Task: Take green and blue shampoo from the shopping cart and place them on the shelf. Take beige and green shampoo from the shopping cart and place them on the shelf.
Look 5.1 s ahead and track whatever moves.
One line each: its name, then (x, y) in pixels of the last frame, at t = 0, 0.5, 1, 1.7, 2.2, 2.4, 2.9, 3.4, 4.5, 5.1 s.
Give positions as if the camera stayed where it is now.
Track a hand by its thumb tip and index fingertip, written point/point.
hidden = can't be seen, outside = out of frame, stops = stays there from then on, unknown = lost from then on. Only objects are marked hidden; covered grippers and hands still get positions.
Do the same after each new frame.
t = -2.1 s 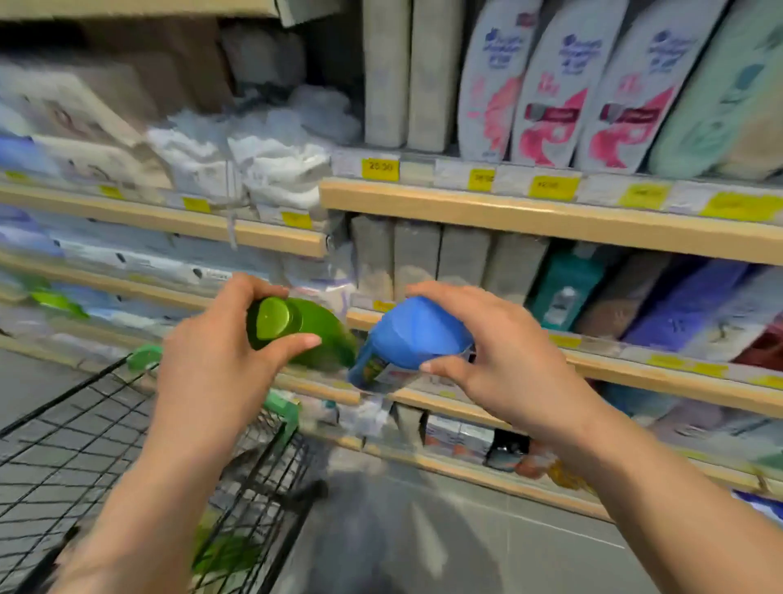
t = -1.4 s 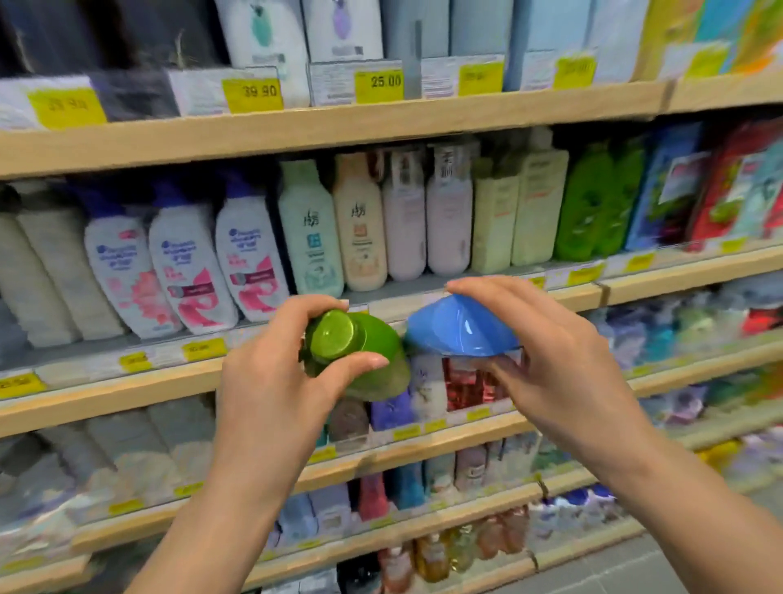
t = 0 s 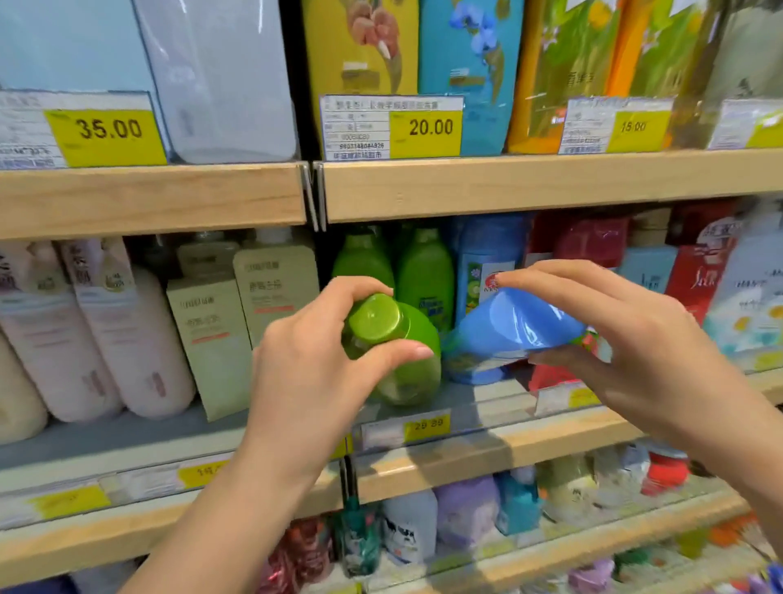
green Rejoice shampoo bottle: (398, 347) (474, 339) (450, 326) (443, 324) (444, 327) (446, 329) (443, 312) stops
blue shampoo bottle: (508, 331) (608, 308) (567, 297) (561, 306) (563, 307) (562, 309) (420, 400) stops
left hand: (441, 346)/(397, 293) (521, 306)/(466, 272) (478, 297)/(429, 239) (445, 335)/(431, 295) (446, 345)/(432, 300) (445, 347)/(436, 306) (427, 348)/(418, 313) (215, 538)/(211, 504) unknown
right hand: (532, 356)/(486, 282) (553, 305)/(527, 236) (518, 314)/(518, 245) (517, 295)/(521, 210) (526, 319)/(527, 223) (526, 324)/(529, 229) (510, 364)/(498, 327) (293, 509)/(282, 484) unknown

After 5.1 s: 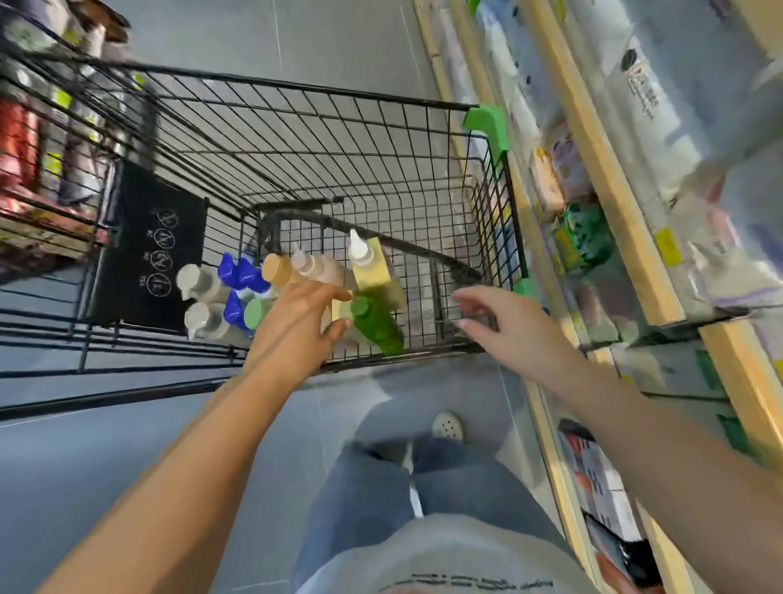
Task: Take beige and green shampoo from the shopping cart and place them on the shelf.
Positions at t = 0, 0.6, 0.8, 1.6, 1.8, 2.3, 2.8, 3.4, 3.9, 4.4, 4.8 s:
beige rectangular pump bottle: (373, 272) (373, 272) (374, 275) (379, 282) (382, 278) (447, 223) hidden hidden hidden hidden hidden
green Rejoice shampoo bottle: (377, 325) (377, 325) (366, 319) (397, 323) (414, 312) (531, 279) hidden hidden hidden hidden hidden
left hand: (348, 314)/(348, 289) (349, 254)/(374, 235) (360, 261)/(386, 245) (369, 267)/(391, 253) (377, 267)/(395, 249) (446, 211)/(469, 159) unknown
right hand: (456, 314)/(444, 283) (372, 301)/(383, 290) (334, 304)/(372, 302) (398, 312)/(411, 295) (414, 303)/(429, 287) (490, 269)/(550, 215) unknown

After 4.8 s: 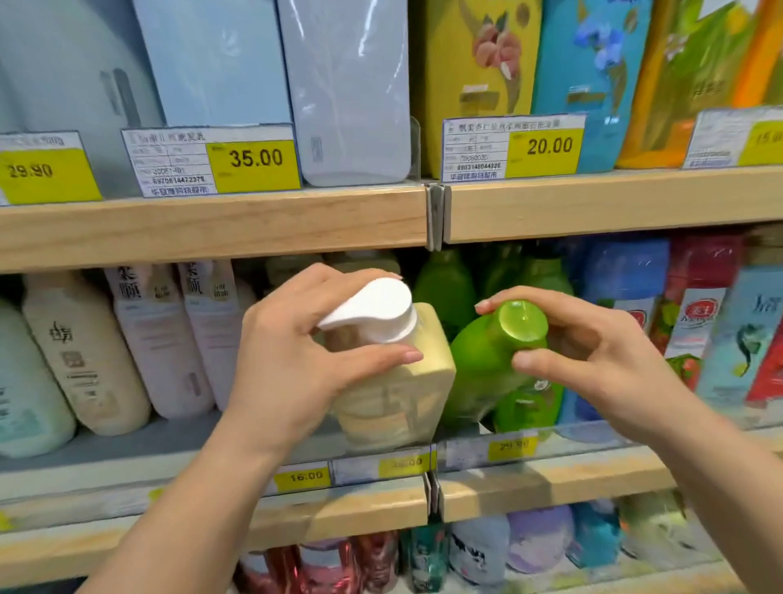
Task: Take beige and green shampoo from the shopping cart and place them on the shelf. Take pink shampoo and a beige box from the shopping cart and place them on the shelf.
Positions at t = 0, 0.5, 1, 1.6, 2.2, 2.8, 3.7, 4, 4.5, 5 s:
beige rectangular pump bottle: (391, 374) (408, 361) (394, 367) (391, 366) (389, 359) (385, 359) (382, 354) (385, 355) (377, 374) (377, 374)
green Rejoice shampoo bottle: (492, 361) (487, 359) (492, 359) (476, 359) (478, 354) (475, 356) (472, 351) (471, 354) (464, 361) (464, 361)
left hand: (427, 351)/(411, 273) (438, 326)/(384, 276) (399, 393)/(357, 297) (393, 406)/(376, 357) (381, 368)/(366, 356) (394, 398)/(374, 355) (391, 395)/(365, 354) (390, 393)/(360, 348) outside/(213, 564) outside
right hand: (505, 361)/(483, 311) (481, 319)/(477, 269) (487, 363)/(482, 263) (471, 339)/(474, 266) (472, 338)/(476, 259) (467, 334)/(460, 248) (471, 353)/(474, 266) (470, 361)/(491, 270) outside/(368, 527) outside

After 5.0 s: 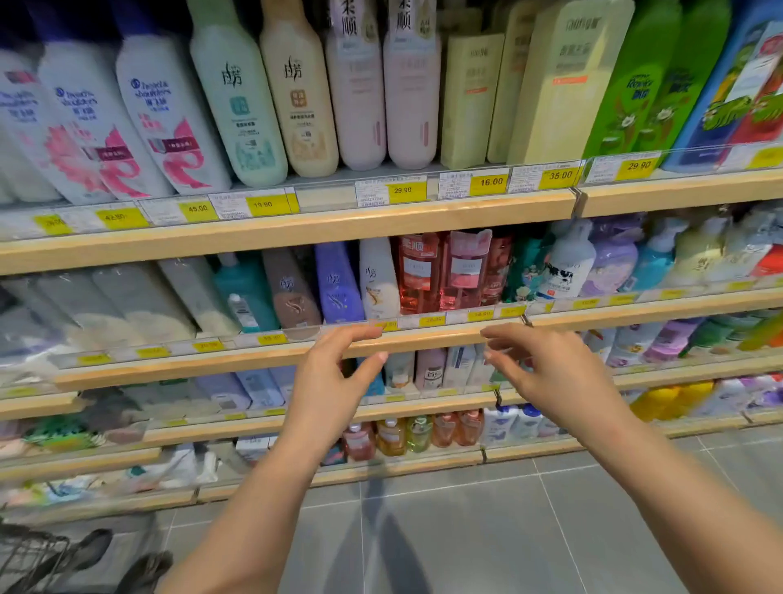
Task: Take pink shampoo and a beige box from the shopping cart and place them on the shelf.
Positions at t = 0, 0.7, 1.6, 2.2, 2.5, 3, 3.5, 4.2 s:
left hand: (386, 347)/(394, 331) (267, 564)/(271, 531) outside outside outside outside outside outside
right hand: (478, 349)/(472, 326) (388, 524)/(375, 496) outside outside outside outside outside outside

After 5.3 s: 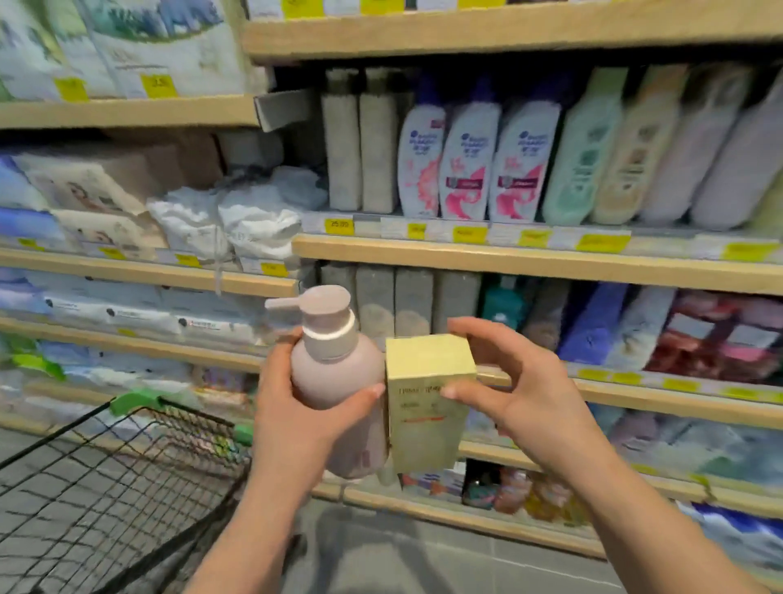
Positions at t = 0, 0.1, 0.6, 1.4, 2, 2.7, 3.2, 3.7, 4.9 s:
pink pump bottle: (343, 392) (435, 378) (716, 315) outside outside outside outside outside outside
beige box: (428, 402) (534, 396) outside outside outside outside outside outside outside
left hand: (391, 391)/(329, 337) (487, 386)/(410, 326) (768, 327)/(683, 257) outside outside outside outside/(772, 195) outside/(755, 203) outside/(776, 162)
right hand: (432, 385)/(445, 323) (532, 381)/(563, 314) outside outside outside outside outside outside outside

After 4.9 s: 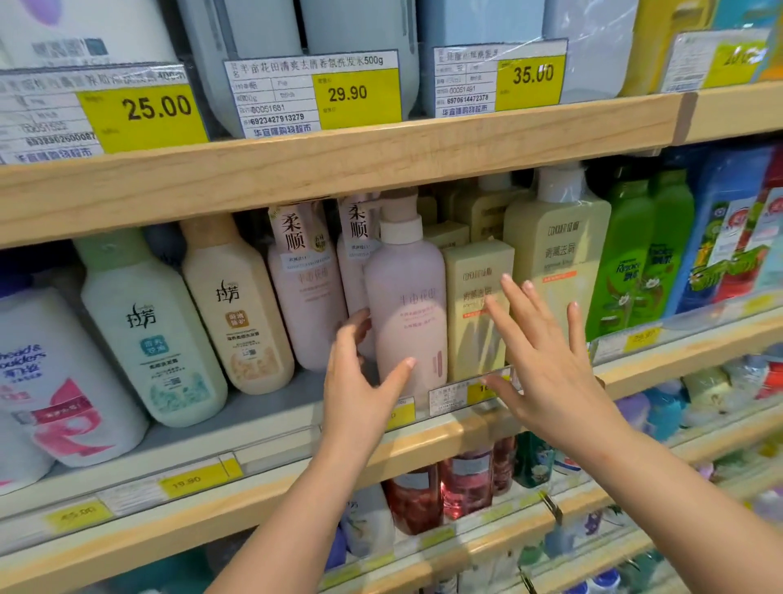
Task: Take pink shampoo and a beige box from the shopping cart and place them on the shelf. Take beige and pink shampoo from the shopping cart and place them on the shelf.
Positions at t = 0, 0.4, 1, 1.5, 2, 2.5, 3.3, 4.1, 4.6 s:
left hand: (410, 357)/(370, 307) (425, 479)/(406, 421) outside unknown
right hand: (477, 369)/(482, 285) (520, 474)/(503, 390) outside unknown

